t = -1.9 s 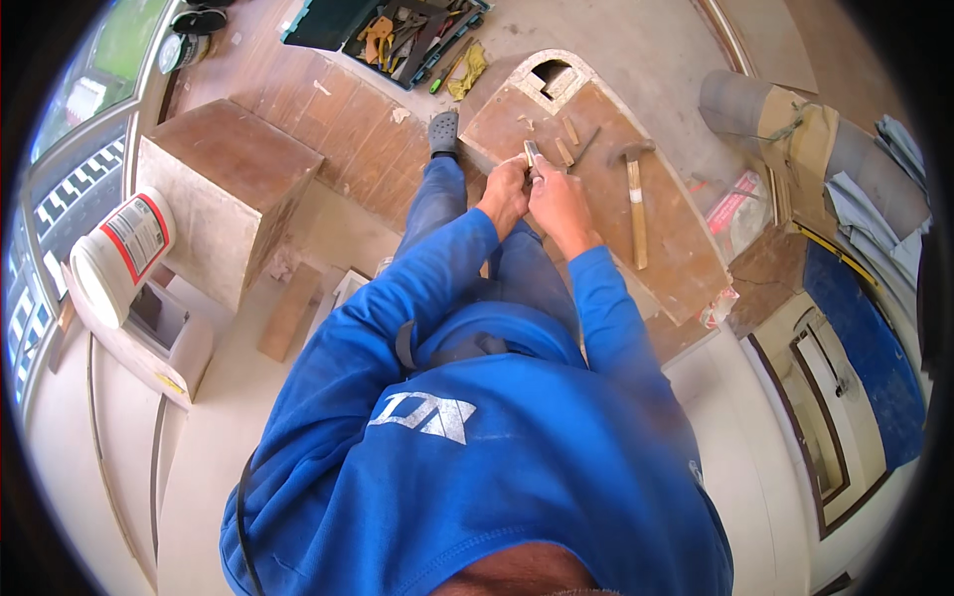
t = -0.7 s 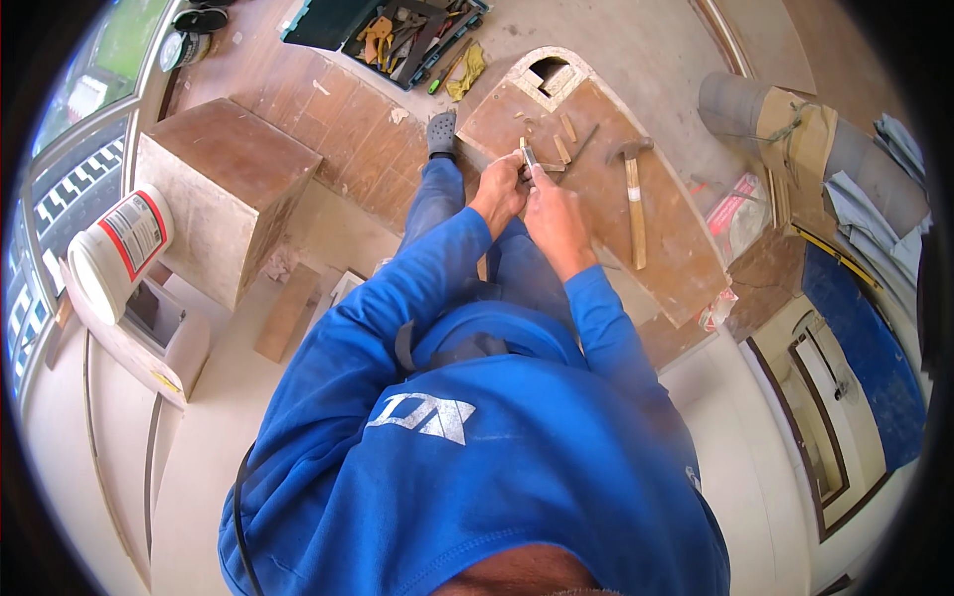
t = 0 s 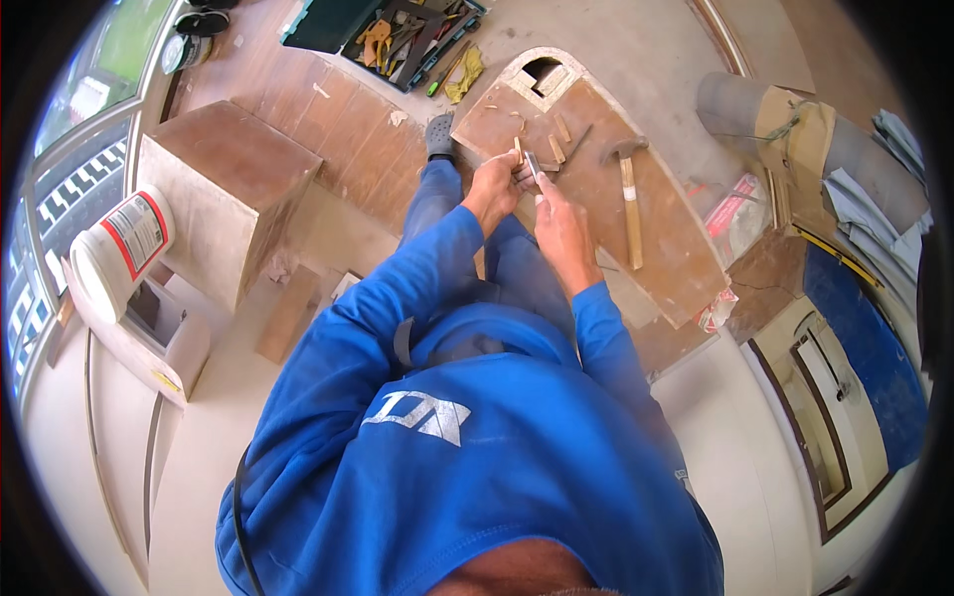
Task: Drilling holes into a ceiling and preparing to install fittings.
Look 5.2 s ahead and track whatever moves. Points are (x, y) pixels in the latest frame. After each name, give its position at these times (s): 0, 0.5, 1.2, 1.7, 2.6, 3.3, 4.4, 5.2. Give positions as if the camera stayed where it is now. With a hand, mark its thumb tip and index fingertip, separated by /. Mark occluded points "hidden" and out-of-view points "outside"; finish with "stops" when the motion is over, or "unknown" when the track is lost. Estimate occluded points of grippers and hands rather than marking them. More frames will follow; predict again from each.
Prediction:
metal-bladed knife with dark handle: (534, 167) (513, 161) (523, 166) (523, 162) (539, 165) (529, 163) (530, 157) (553, 170)
left hand: (514, 148)/(524, 151) (506, 150)/(513, 150) (511, 152)/(520, 154) (511, 149)/(519, 150) (518, 152)/(527, 149) (514, 151)/(522, 151) (512, 148)/(518, 151) (519, 105)/(510, 101)
right hand: (543, 196)/(544, 175) (525, 193)/(526, 169) (533, 200)/(532, 173) (536, 199)/(533, 168) (546, 186)/(548, 163) (536, 195)/(537, 169) (537, 184)/(534, 161) (558, 199)/(564, 173)

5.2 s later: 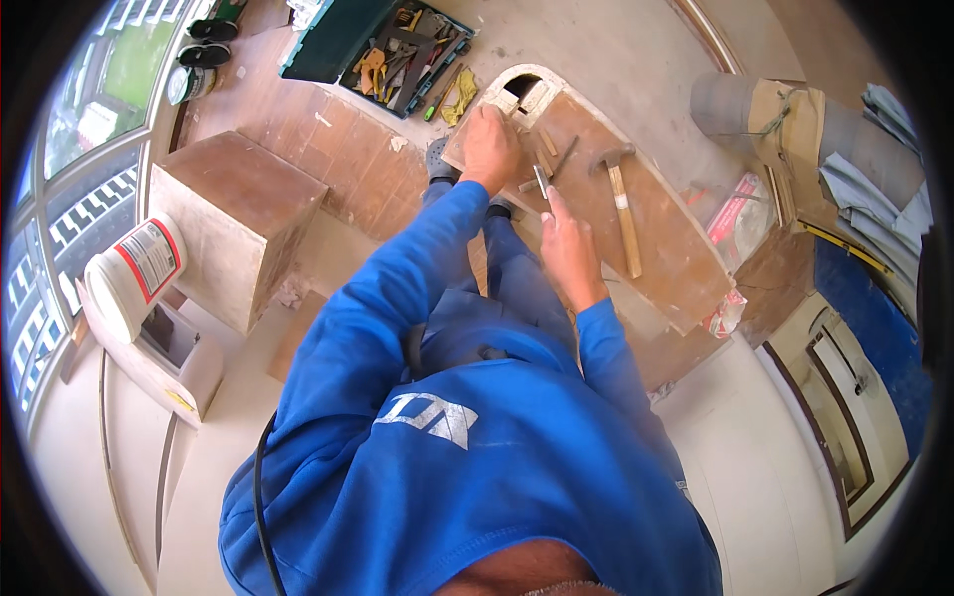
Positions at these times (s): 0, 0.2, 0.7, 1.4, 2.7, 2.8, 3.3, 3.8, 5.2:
metal-bladed knife with dark handle: (543, 183) (548, 168) (527, 176) (525, 180) (519, 174) (517, 174) (515, 167) (516, 169) (513, 178)
left hand: (508, 122)/(500, 118) (513, 151)/(507, 149) (514, 165)/(515, 167) (512, 163)/(512, 166) (509, 161)/(511, 165) (508, 160)/(510, 164) (510, 161)/(513, 165) (512, 161)/(514, 164) (504, 166)/(510, 171)
right hand: (549, 212)/(554, 186) (550, 204)/(556, 176) (538, 201)/(533, 177) (539, 202)/(532, 181) (534, 198)/(526, 176) (534, 195)/(525, 174) (527, 184)/(521, 166) (531, 187)/(523, 171) (529, 201)/(521, 178)

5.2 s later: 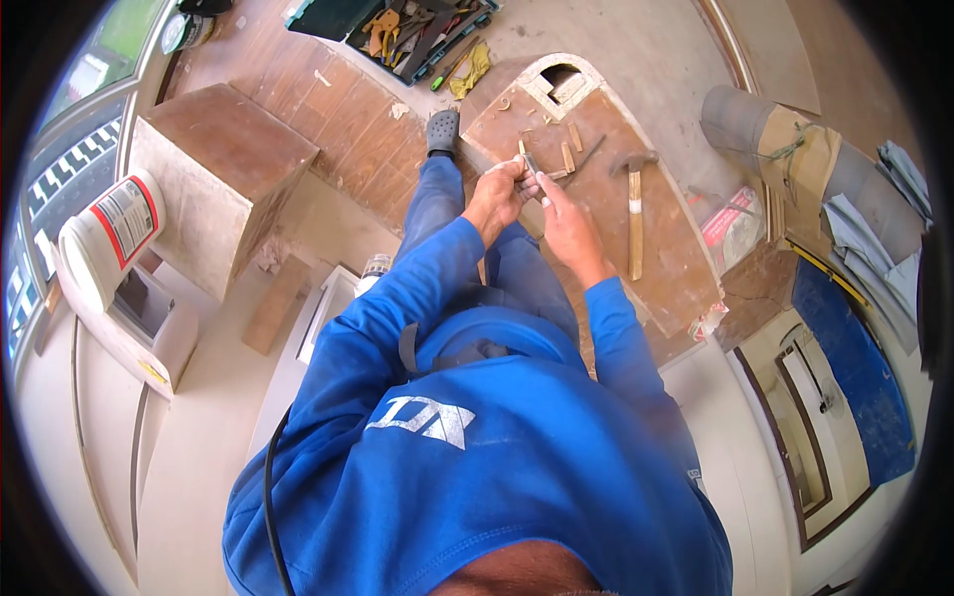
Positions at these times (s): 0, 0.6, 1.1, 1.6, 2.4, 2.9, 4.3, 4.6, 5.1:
metal-bladed knife with dark handle: (534, 168) (533, 166) (594, 168) (568, 172) (543, 133) (538, 171) (541, 163) stops
small pale wooden peg: (522, 150) (523, 151) (519, 148) (538, 168) (522, 156) (523, 151) stops
left hand: (519, 152)/(526, 159) (522, 155)/(527, 158) (519, 148)/(526, 147) (538, 171)/(547, 157) (515, 160)/(522, 164) (520, 157)/(525, 156) (528, 157)/(537, 156) stops
right hand: (547, 195)/(540, 169) (542, 188)/(537, 168) (576, 176)/(571, 166) (556, 164)/(548, 160) (535, 150)/(537, 137) (549, 189)/(542, 164) (555, 180)/(544, 162) (554, 178)/(547, 160) (552, 174)/(547, 153)

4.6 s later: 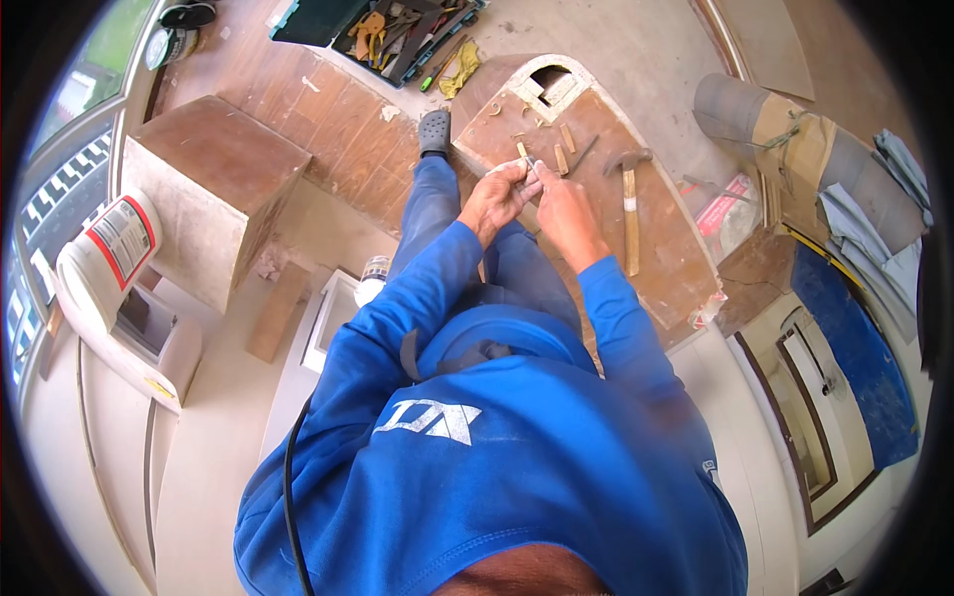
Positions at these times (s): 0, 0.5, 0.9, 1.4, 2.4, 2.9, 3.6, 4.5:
metal-bladed knife with dark handle: (535, 162) (534, 163) (536, 163) (533, 161) (535, 163) (531, 158) (537, 163) (531, 143)
right hand: (548, 181)/(540, 163) (546, 178)/(540, 156) (555, 179)/(543, 158) (549, 178)/(539, 158) (549, 175)/(538, 156) (540, 172)/(534, 158) (550, 174)/(540, 152) (542, 158)/(537, 144)

